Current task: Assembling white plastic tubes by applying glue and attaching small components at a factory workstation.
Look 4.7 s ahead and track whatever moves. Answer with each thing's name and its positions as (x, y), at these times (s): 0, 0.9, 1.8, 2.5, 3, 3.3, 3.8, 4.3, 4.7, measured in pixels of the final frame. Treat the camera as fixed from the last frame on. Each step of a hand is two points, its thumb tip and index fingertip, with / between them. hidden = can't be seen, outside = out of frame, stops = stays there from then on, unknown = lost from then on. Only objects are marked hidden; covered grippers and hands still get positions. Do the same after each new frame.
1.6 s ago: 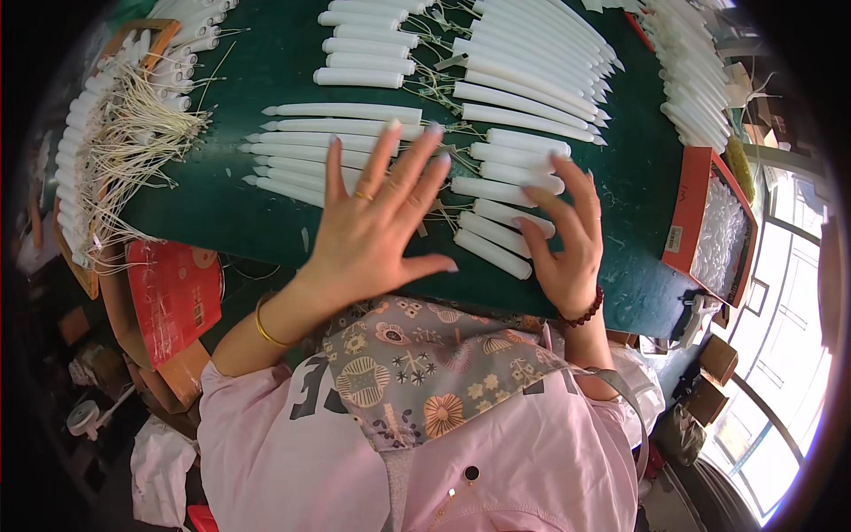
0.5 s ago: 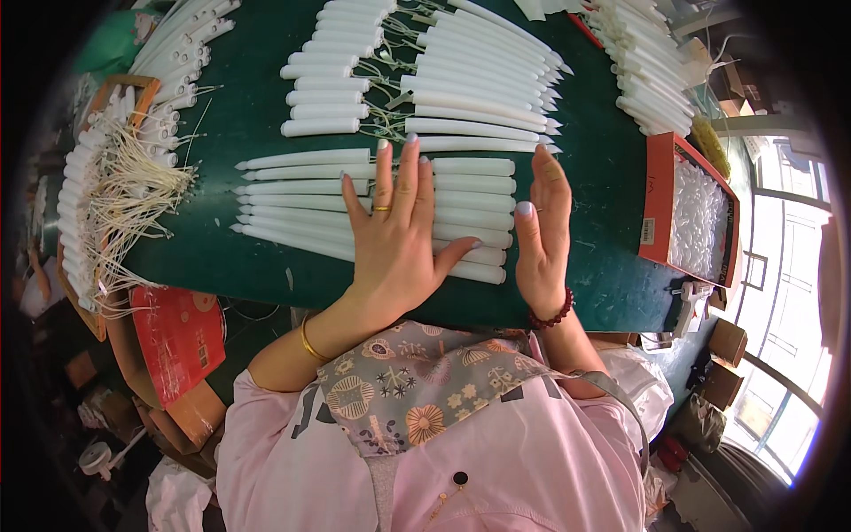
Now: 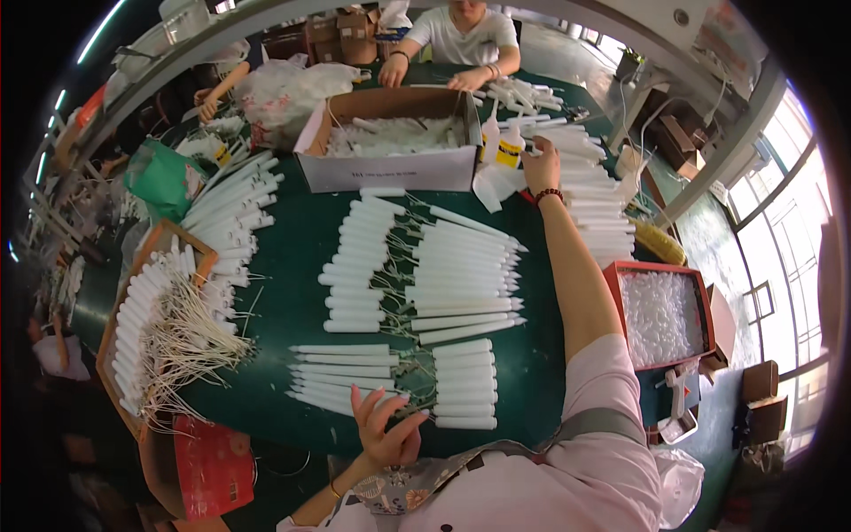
glue bottle with yellow label: (509, 148) (478, 301) (501, 280) (480, 258) (465, 276) (470, 269) (458, 309) (427, 246) (481, 227)
left hand: (409, 423)/(424, 415) (451, 351)/(447, 292) (442, 403)/(448, 383) (458, 450)/(463, 439) (454, 449)/(462, 438) (455, 448)/(463, 437) (397, 390)/(401, 361) (417, 319)/(397, 295) (447, 377)/(447, 355)
right hand: (520, 153)/(535, 137) (452, 356)/(441, 313) (485, 265)/(461, 264) (449, 281)/(441, 283) (429, 302)/(427, 306) (435, 288)/(430, 300) (439, 302)/(416, 319) (456, 274)/(406, 304) (490, 242)/(451, 255)

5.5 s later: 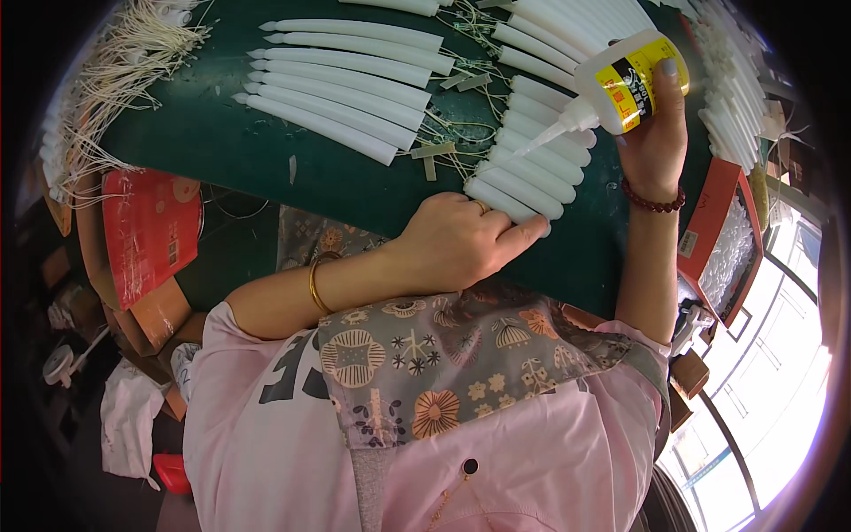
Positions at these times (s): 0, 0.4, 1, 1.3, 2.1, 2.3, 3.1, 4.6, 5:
glue bottle with yellow label: (630, 84) (635, 90) (618, 88) (636, 83) (647, 75) (643, 74) (658, 66) (666, 49) (708, 60)
right hand: (670, 74)/(630, 47) (675, 86)/(645, 52) (658, 80)/(625, 49) (675, 78)/(641, 45) (687, 71)/(663, 41) (680, 70)/(658, 39) (694, 63)/(667, 36) (702, 47)/(677, 29) (721, 71)/(696, 39)

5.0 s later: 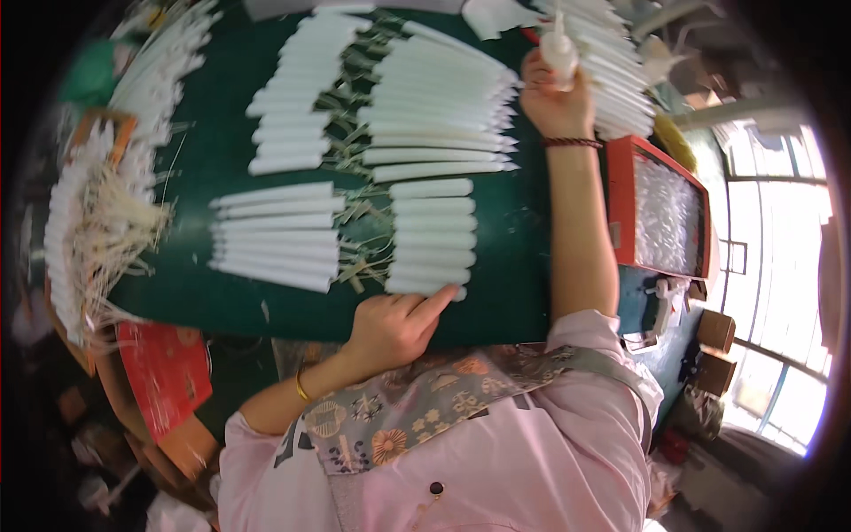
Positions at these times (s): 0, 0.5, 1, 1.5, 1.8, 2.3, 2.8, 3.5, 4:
glue bottle with yellow label: (558, 56) (549, 57) (544, 66) stops
short white plastic tube: (429, 274) (429, 274) (429, 274) (429, 270) (417, 277) (420, 308) (423, 327) (449, 303) (425, 326)
long white tube with flame tip: (274, 265) (274, 265) (274, 265) (274, 265) (276, 262) (282, 264) (283, 269) (320, 298) (289, 339)
short white plastic tube: (423, 289) (423, 289) (419, 285) (424, 269) stops
left hand: (432, 308)/(452, 285) (429, 309)/(446, 286) (324, 297)/(321, 276) (327, 297)/(330, 278) (329, 271)/(321, 245) (343, 252)/(340, 242) (338, 231)/(336, 223) (349, 290)/(369, 256) (336, 337)/(340, 311)
right hand: (574, 57)/(539, 44) (554, 74)/(534, 52) (430, 302)/(422, 287) (424, 282)/(417, 255) (403, 283)/(400, 263) (404, 315)/(394, 292) (407, 334)/(395, 315) (394, 307)/(394, 277) (404, 334)/(392, 318)

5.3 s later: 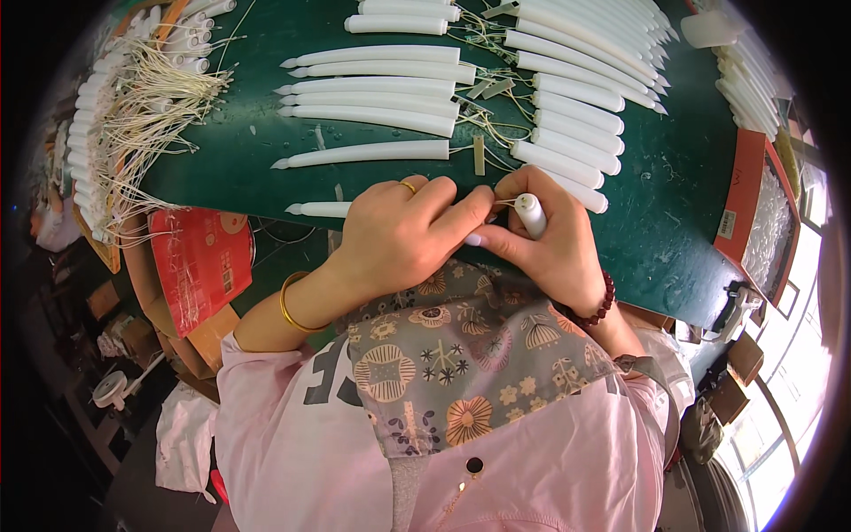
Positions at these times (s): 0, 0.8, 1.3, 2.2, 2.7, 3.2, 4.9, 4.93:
short white plastic tube: (531, 215) (544, 228) (506, 233) (511, 213) (502, 199) (517, 241) (538, 251) (533, 252)
long white tube with flame tip: (379, 213) (390, 219) (377, 213) (400, 218) (398, 218) (390, 225) (404, 215) (402, 217)
left hand: (467, 219)/(487, 191) (467, 246)/(474, 209) (473, 262)/(441, 228) (448, 197)/(456, 165) (445, 203)/(451, 171) (447, 246)/(472, 205) (471, 253)/(477, 214) (466, 248)/(468, 209)
right hand: (473, 232)/(494, 202) (501, 250)/(516, 250) (474, 254)/(465, 234) (510, 232)/(493, 188) (510, 230)/(471, 195) (526, 260)/(490, 229) (537, 245)/(543, 220) (544, 235)/(549, 211)

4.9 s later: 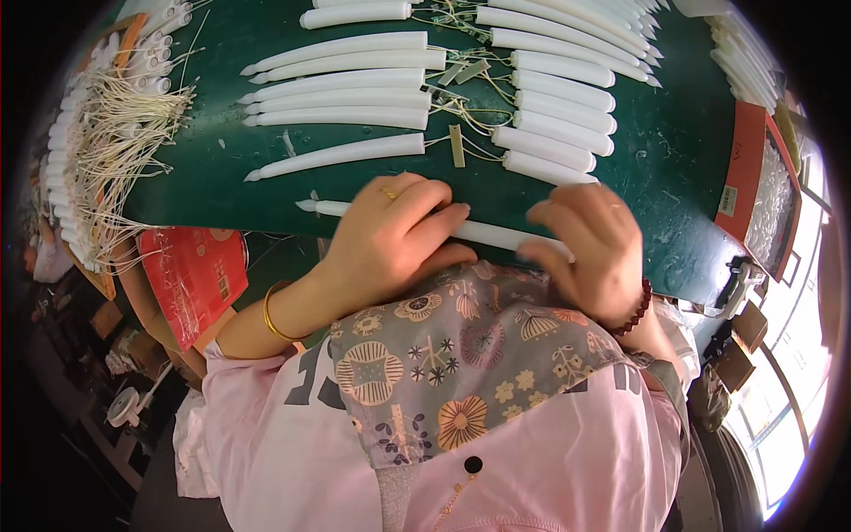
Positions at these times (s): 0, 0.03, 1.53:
short white plastic tube: (548, 170) (548, 170) (533, 212)
long white tube with flame tip: (338, 153) (338, 153) (369, 200)
left hand: (459, 250)/(463, 210) (453, 246)/(452, 206) (435, 208)/(487, 139)
right hand: (529, 238)/(533, 212) (536, 227)/(539, 202) (487, 221)/(474, 184)

